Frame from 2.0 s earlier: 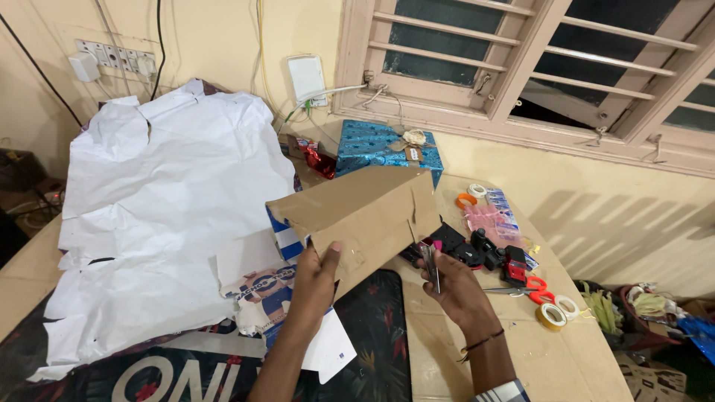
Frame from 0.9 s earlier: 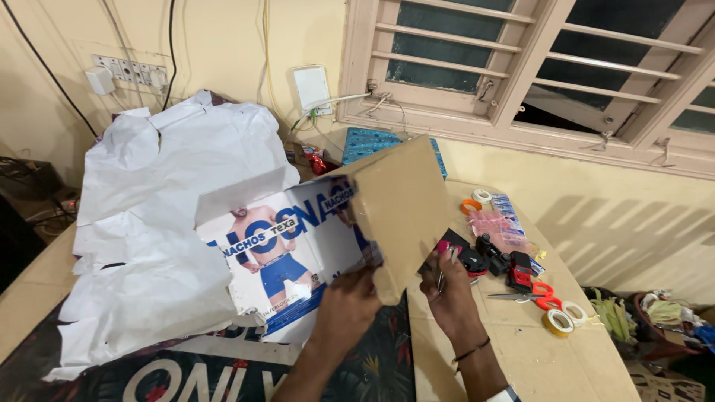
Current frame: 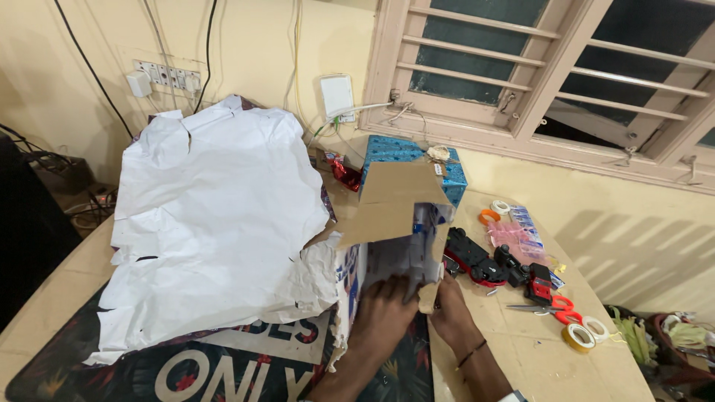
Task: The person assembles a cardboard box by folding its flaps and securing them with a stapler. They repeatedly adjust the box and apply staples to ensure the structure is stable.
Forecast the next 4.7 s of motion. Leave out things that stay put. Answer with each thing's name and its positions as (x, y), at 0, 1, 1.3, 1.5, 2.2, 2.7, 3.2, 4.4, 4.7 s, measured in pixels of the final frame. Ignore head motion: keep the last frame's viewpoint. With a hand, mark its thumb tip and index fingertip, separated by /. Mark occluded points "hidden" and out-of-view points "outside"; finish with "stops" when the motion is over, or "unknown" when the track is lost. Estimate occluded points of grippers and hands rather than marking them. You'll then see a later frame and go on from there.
brown cardboard box: (391, 229) (357, 244) (359, 247) (365, 242) (347, 234) (351, 227) (343, 225) stops
silver and pink stapler: (449, 268) (441, 284) (445, 277) (452, 275) (453, 272) (429, 285) (428, 299) stops
small black toy car: (439, 262) (439, 262) (439, 262) (439, 262) (439, 262) (439, 262) (442, 266) (380, 291) (358, 287)
left hand: (406, 306)/(413, 288) (427, 327)/(411, 288) (422, 372)/(419, 332) (403, 395)/(397, 321) (390, 331)/(402, 292) (380, 310)/(368, 272) (369, 302)/(358, 276) (343, 265)/(332, 241) (333, 262)/(330, 250)
right hand: (432, 276)/(424, 269) (415, 278)/(421, 258) (422, 270)/(425, 272) (424, 267)/(426, 275) (437, 275)/(439, 267) (422, 292)/(423, 275) (444, 281)/(454, 260) (381, 297)/(392, 277) (372, 315)/(376, 282)

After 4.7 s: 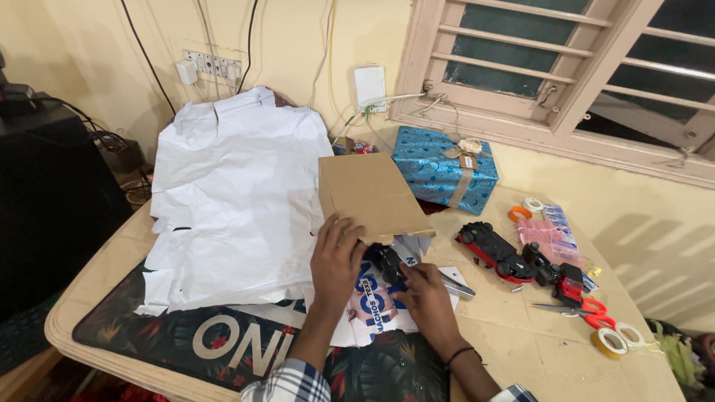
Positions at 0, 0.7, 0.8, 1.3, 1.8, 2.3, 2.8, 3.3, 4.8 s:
small black toy car: (385, 262) (374, 244) (373, 242) (368, 239) hidden hidden hidden hidden hidden
large red and black toy sports car: (495, 252) (495, 252) (495, 252) (495, 252) (495, 252) (495, 252) (495, 252) (489, 247) (425, 276)
left hand: (361, 242)/(360, 230) (356, 224)/(353, 222) (356, 225)/(354, 224) (357, 224)/(356, 220) (360, 224)/(358, 221) (356, 225)/(354, 222) (363, 232)/(360, 220) (385, 254)/(380, 238) (402, 268)/(408, 270)
right hand: (396, 296)/(401, 265) (378, 299)/(375, 276) (377, 295)/(372, 271) (372, 263)/(362, 237) (373, 249)/(368, 233) (370, 259)/(352, 241) (467, 254)/(465, 251) (505, 286)/(512, 253) (477, 255)/(465, 248)

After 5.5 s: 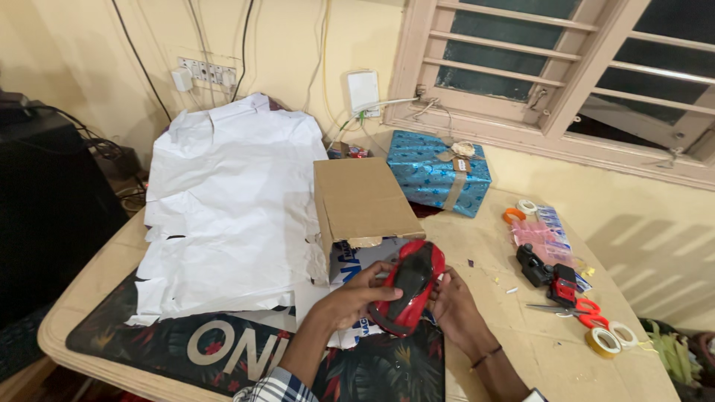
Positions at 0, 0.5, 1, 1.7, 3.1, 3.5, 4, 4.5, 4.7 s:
large red and black toy sports car: (408, 287) (407, 286) (411, 281) (391, 276) (371, 250) (370, 249) stops
left hand: (398, 293)/(398, 274) (401, 273)/(384, 276) (366, 249)/(357, 235) (358, 229)/(353, 228) (357, 233)/(354, 233) stops
right hand: (440, 273)/(430, 262) (416, 300)/(414, 268) (429, 280)/(427, 275) (413, 294)/(408, 270) (382, 273)/(367, 245) (361, 264)/(359, 242) (377, 271)/(366, 253) (373, 281)/(366, 264) (388, 287)/(384, 272)

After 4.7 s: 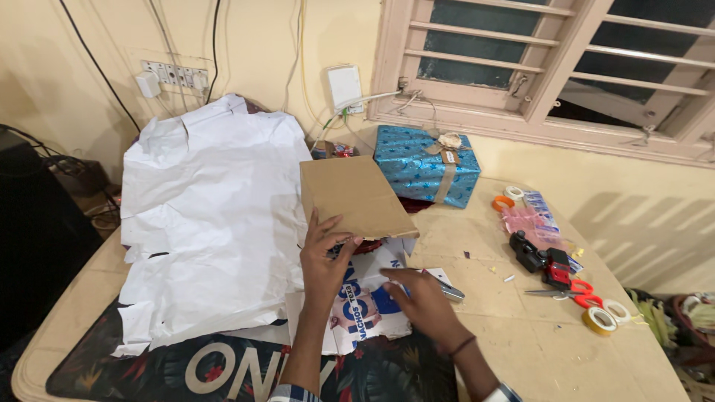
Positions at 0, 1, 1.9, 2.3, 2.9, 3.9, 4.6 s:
small red toy jeep: (557, 269) (556, 263) (426, 286) (346, 278) (339, 277) (338, 270) (339, 253)
left hand: (358, 239)/(353, 234) (368, 255)/(364, 242) (325, 255)/(307, 227) (325, 272)/(312, 231) (332, 262)/(314, 232) (326, 251)/(311, 233) (372, 268)/(379, 253)
right hand: (390, 288)/(385, 273) (534, 279)/(554, 269) (433, 300)/(442, 289) (347, 294)/(355, 279) (347, 297)/(344, 285) (342, 296)/(339, 280) (526, 259)/(535, 242)

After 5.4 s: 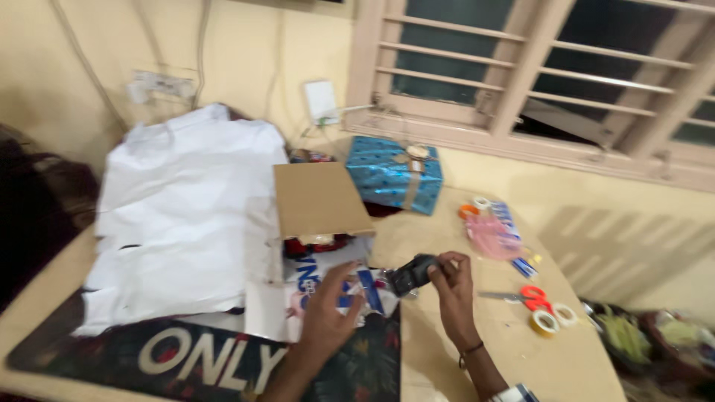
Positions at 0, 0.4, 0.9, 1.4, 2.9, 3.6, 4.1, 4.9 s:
black toy jeep: (412, 275) (352, 302) (354, 292) (324, 263) (357, 253) (361, 249) (354, 241) (342, 251)
left hand: (360, 292)/(352, 264) (354, 309)/(349, 290) (346, 288)/(345, 277) (318, 302)/(314, 290) (325, 290)/(327, 265) (341, 268)/(330, 248) (341, 270)/(325, 253) (340, 274)/(324, 255)
right hand: (432, 271)/(442, 259) (376, 310)/(376, 283) (372, 301)/(375, 279) (340, 267)/(342, 251) (356, 264)/(373, 260) (355, 265)/(369, 257) (361, 271)/(359, 255) (343, 272)/(344, 244)

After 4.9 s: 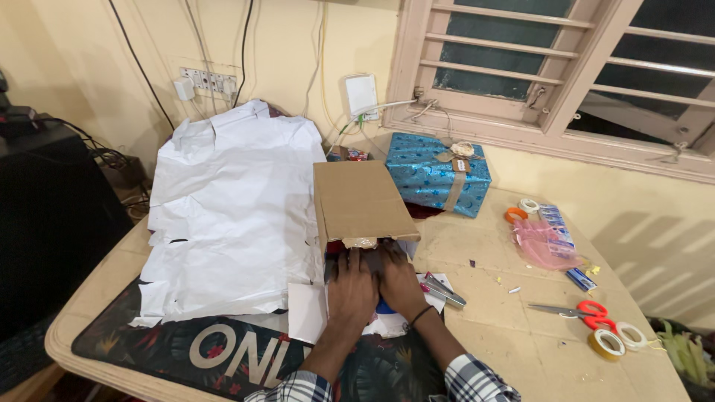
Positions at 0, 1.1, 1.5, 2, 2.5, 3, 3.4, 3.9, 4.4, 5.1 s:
silver and pink stapler: (444, 291) (444, 291) (430, 292) (458, 279) (472, 271) (465, 281) (484, 294) stops
left hand: (377, 276)/(361, 256) (377, 276)/(378, 265) (363, 300)/(362, 287) (342, 306)/(340, 289) (303, 325)/(278, 295) (302, 312)/(281, 280) (295, 258)/(307, 265) (346, 264)/(294, 240) (344, 260)/(302, 233) (360, 255)/(354, 240)
right hand: (379, 274)/(381, 245) (431, 285)/(437, 265) (427, 294)/(429, 272) (468, 267)/(477, 253) (462, 271)/(481, 252) (463, 289)/(467, 271) (425, 295)/(428, 272) (418, 249)/(434, 240) (419, 251)/(431, 242) (422, 251)/(437, 232)

